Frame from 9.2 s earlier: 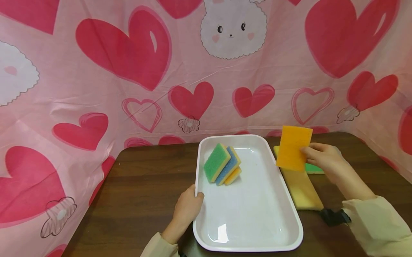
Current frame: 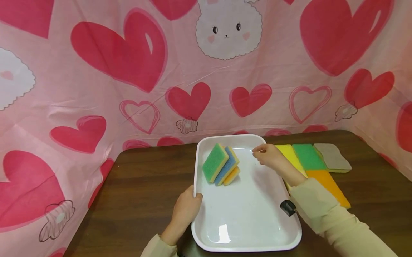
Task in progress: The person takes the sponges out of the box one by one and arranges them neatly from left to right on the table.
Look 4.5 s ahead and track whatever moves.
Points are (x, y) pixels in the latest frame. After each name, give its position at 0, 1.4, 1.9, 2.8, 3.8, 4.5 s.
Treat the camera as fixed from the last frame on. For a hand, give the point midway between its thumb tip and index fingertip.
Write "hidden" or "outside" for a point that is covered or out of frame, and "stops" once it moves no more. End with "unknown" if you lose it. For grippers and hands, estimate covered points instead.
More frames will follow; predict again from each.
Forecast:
orange sponge: (232, 176) (233, 176) (231, 177) (241, 164) (245, 158) (250, 151)
blue and yellow sponge: (227, 166) (227, 166) (227, 166) (228, 169) (230, 167) (237, 162)
right hand: (255, 154) (239, 169) (238, 171) (246, 167) (254, 161) (258, 156)

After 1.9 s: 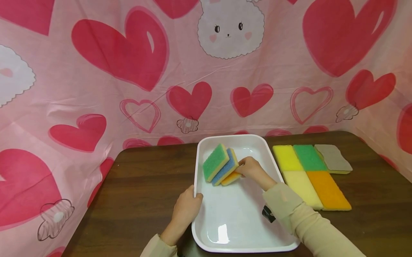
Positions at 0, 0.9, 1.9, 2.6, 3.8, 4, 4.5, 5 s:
orange sponge: (232, 177) (241, 164) (246, 158) (251, 151) (260, 146) (262, 145) (270, 144) (275, 145)
blue and yellow sponge: (227, 167) (229, 169) (230, 167) (238, 163) (243, 159) (244, 159) (251, 163) (251, 163)
right hand: (238, 171) (247, 167) (254, 162) (259, 156) (271, 148) (274, 147) (281, 147) (286, 147)

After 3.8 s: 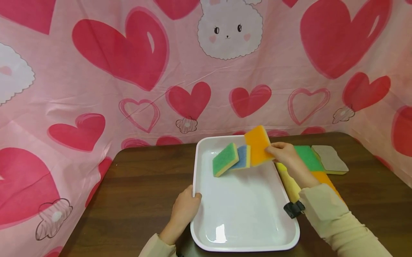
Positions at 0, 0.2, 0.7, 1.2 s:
orange sponge: (258, 146) (260, 145) (268, 144) (273, 145)
blue and yellow sponge: (241, 158) (242, 158) (249, 162) (249, 162)
right hand: (269, 148) (272, 147) (279, 147) (284, 148)

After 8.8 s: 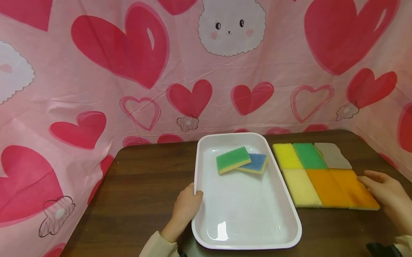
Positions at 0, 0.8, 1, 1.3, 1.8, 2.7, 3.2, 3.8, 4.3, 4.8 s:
green and yellow sponge: (233, 160) (233, 160) (233, 160) (233, 160) (233, 161) (232, 162) (232, 162) (230, 161) (233, 157) (237, 152)

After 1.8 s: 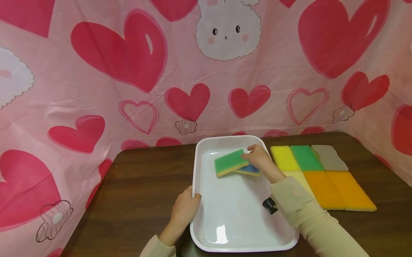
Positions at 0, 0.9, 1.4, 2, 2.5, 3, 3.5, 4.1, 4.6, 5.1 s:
green and yellow sponge: (231, 163) (230, 164) (230, 164) (228, 163) (230, 159) (235, 155) (246, 151) (266, 151) (283, 154) (298, 164)
right hand: (246, 154) (245, 166) (244, 168) (241, 163) (242, 156) (245, 147) (258, 142) (276, 142) (296, 142) (313, 152)

